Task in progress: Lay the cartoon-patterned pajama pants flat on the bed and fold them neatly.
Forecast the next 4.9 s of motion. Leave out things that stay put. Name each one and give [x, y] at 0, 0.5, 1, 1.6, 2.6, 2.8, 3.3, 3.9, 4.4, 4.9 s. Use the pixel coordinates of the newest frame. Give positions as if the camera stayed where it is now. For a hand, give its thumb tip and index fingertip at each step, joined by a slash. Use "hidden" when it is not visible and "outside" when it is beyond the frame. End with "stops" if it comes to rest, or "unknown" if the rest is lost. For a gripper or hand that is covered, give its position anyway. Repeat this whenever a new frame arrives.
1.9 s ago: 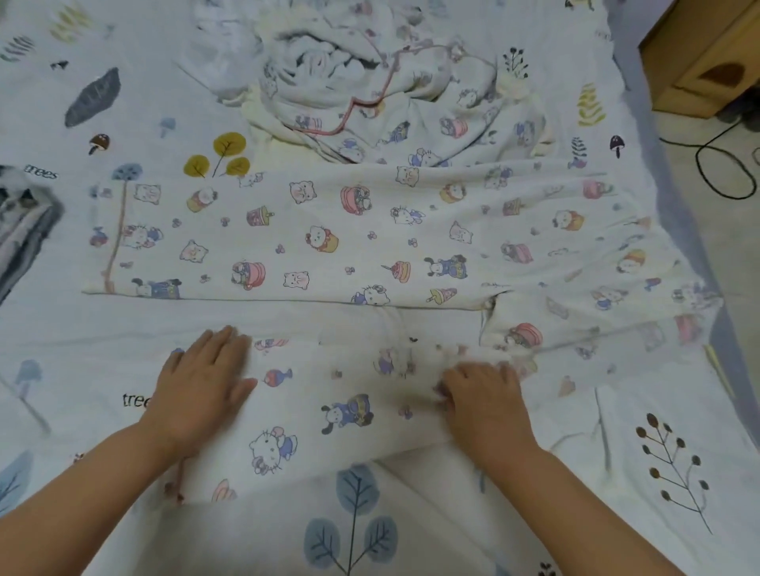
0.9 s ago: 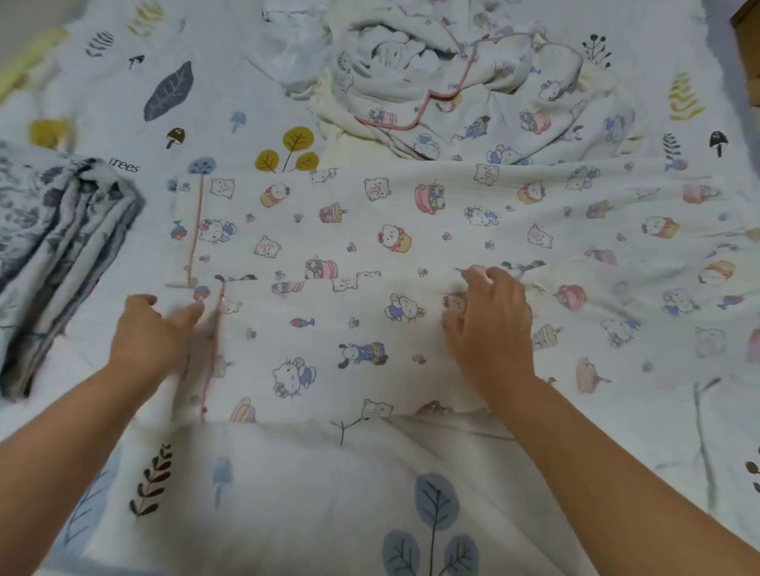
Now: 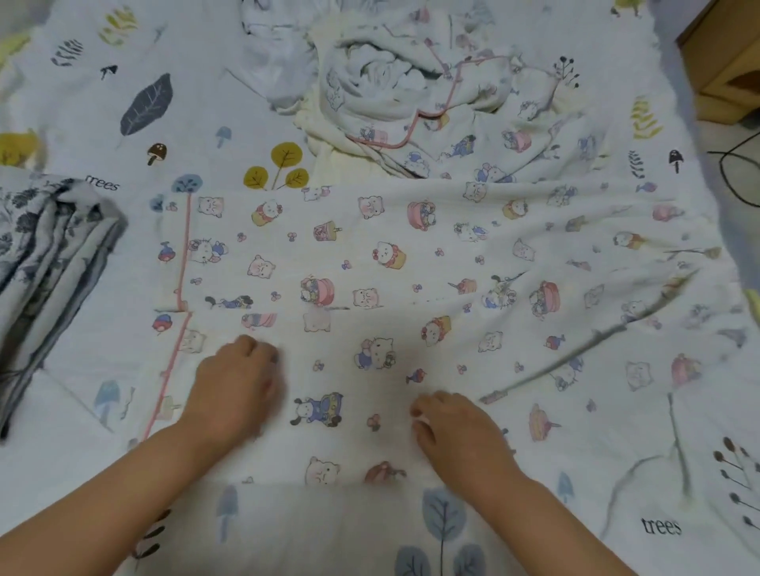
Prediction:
cartoon-patterned pajama pants: [439, 311] [443, 311] [462, 309] [536, 266] [502, 264] [522, 262] [547, 304] [496, 280] [500, 279] [454, 272]
left hand: [266, 376]/[270, 353] [532, 392]/[538, 360] [582, 402]/[569, 367] [556, 242]/[543, 253] [508, 183]/[499, 184] [520, 179]/[510, 180] [560, 257]/[552, 234] [582, 287]/[572, 266] [438, 270]/[433, 251] [304, 268]/[296, 261]
right hand: [412, 406]/[405, 400] [645, 406]/[631, 362] [691, 364]/[673, 351] [712, 278]/[717, 279] [648, 217]/[673, 229] [688, 234]/[711, 252] [743, 300]/outside [711, 299]/[717, 261] [563, 304]/[555, 293] [471, 258]/[469, 233]

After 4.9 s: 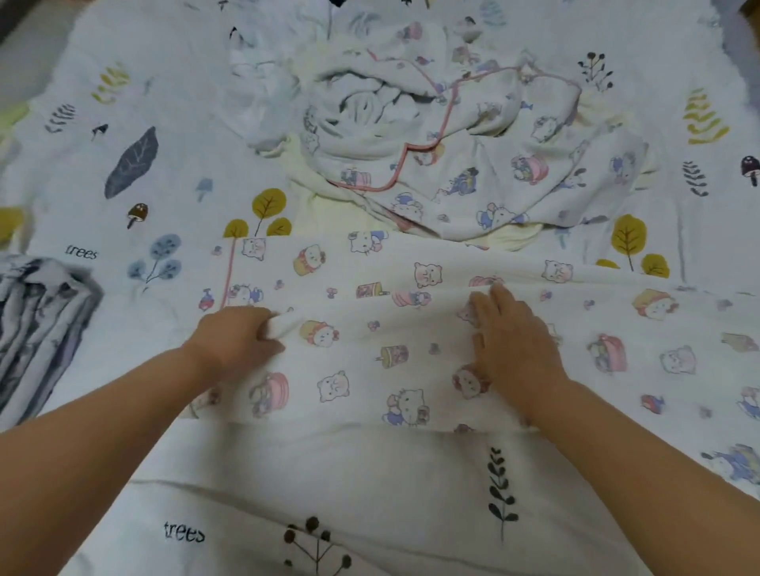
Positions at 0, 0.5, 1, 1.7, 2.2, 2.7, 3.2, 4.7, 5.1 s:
cartoon-patterned pajama pants: [457, 338] [471, 320] [502, 323] [470, 357] [460, 387] [439, 401] [558, 397] [557, 390] [577, 397]
left hand: [282, 339]/[274, 329] [245, 217]/[214, 194] [229, 293]/[208, 306] [159, 345]/[144, 350] [138, 366]/[137, 386] [205, 341]/[200, 303] [515, 373]/[493, 329] [471, 419]/[457, 370] [444, 433]/[433, 391]
right hand: [477, 322]/[475, 289] [511, 220]/[516, 221] [430, 434]/[436, 383] [427, 438]/[394, 378] [352, 352]/[363, 300] [468, 372]/[474, 333] [597, 404]/[603, 363] outside outside

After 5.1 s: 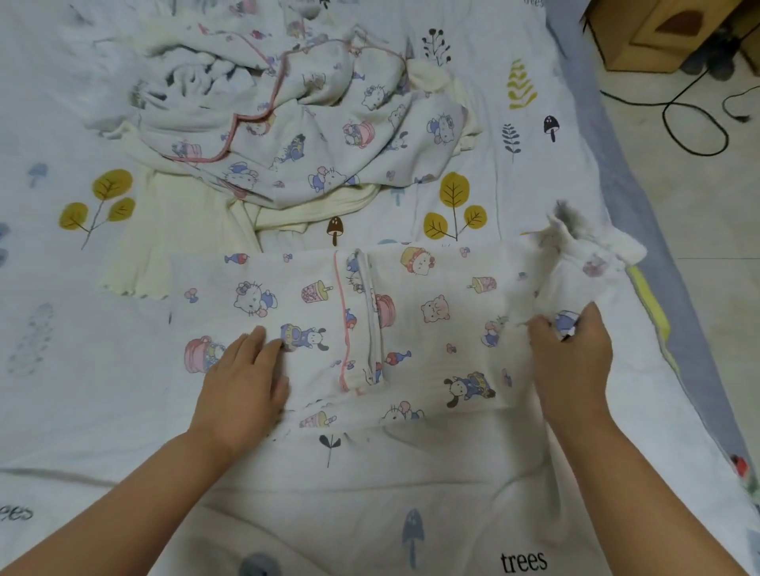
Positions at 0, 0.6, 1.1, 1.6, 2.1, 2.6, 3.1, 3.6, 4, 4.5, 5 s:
cartoon-patterned pajama pants: [398, 333] [299, 338] [294, 335] [277, 347] [284, 348] [226, 341] outside outside outside outside outside
left hand: [278, 380]/[273, 345] [162, 381]/[175, 376] [229, 313]/[216, 308] [230, 326]/[215, 280] [212, 340]/[183, 341] [149, 336]/[107, 334] outside unknown
right hand: [537, 319]/[559, 331] [240, 403]/[233, 367] [236, 396]/[246, 379] [324, 326]/[349, 282] [345, 334]/[388, 312] [297, 308]/[307, 286] outside outside outside outside outside

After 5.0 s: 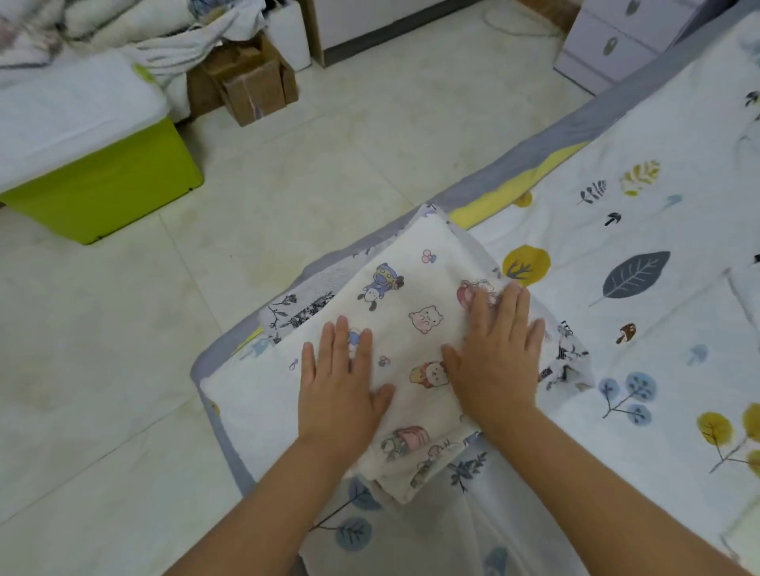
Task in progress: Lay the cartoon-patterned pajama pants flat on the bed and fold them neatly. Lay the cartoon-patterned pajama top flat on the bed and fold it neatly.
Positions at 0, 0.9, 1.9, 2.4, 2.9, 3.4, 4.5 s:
cartoon-patterned pajama pants: [410, 350] [437, 316] [437, 316] [437, 316] hidden hidden hidden
left hand: [390, 375]/[364, 320] [511, 543]/[494, 463] unknown
right hand: [445, 342]/[485, 287] outside/[611, 520] unknown

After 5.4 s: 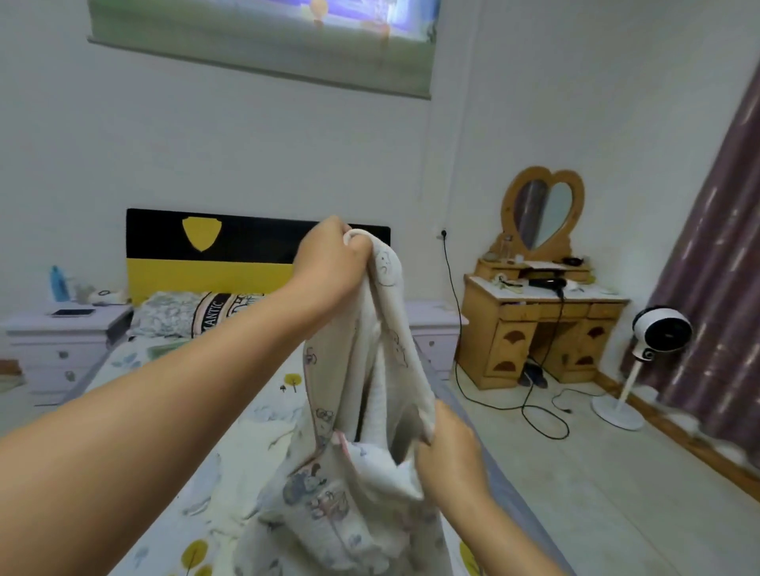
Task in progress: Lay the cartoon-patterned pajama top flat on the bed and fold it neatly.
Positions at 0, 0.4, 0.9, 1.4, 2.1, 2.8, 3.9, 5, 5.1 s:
cartoon-patterned pajama top: [356, 445] [343, 461] [357, 490] [386, 492] [400, 524] [390, 538] outside outside outside
left hand: [350, 234]/[356, 247] [255, 322]/[246, 333] [264, 314]/[266, 333] [287, 355]/[305, 354] [295, 406]/[308, 377] [276, 429]/[270, 448] [227, 506]/[196, 529] [242, 529]/[229, 536] [243, 510]/[231, 516]
right hand: [428, 439]/[421, 413] [475, 355]/[456, 352] [424, 392]/[427, 398] [469, 335]/[465, 343] [493, 385]/[498, 406] [463, 419]/[470, 424] [404, 486]/[432, 492] [372, 492]/[379, 494] [368, 480]/[375, 481]

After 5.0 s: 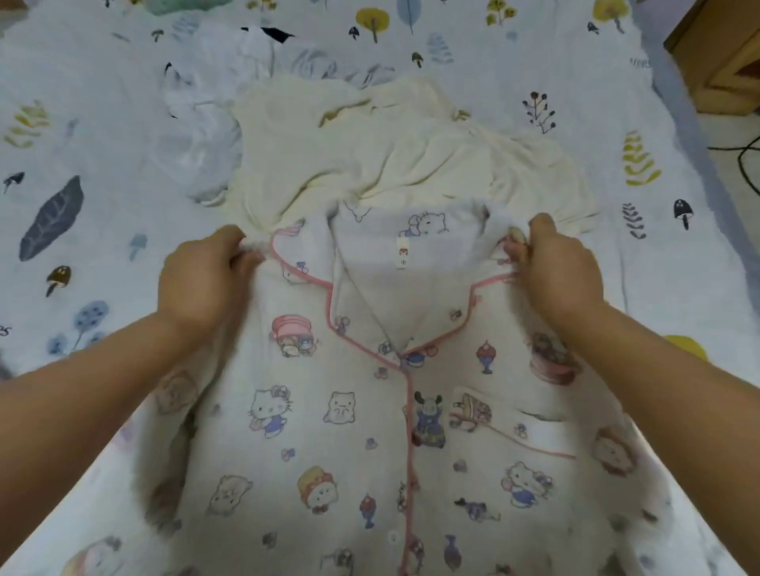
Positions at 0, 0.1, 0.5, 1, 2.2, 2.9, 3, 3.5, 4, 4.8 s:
cartoon-patterned pajama top: [406, 428] [404, 402] [402, 410] [402, 410] [379, 487] [406, 445] [395, 444] [393, 444] [395, 448] [396, 457]
left hand: [253, 247]/[232, 254] [256, 215]/[235, 220] [339, 369]/[325, 336] [269, 385]/[278, 380] [132, 401]/[148, 406] [229, 376]/[244, 347] [190, 369]/[208, 340] [287, 344]/[307, 317] [391, 484]/[396, 414] [458, 492]/[467, 446]
right hand: [519, 233]/[536, 240] [515, 208]/[530, 213] [433, 366]/[456, 324] [415, 389]/[418, 344] [265, 458]/[248, 466] [399, 471]/[397, 409] [441, 479]/[431, 422] [449, 533]/[457, 459] [420, 484]/[440, 425] [586, 498]/[598, 508]

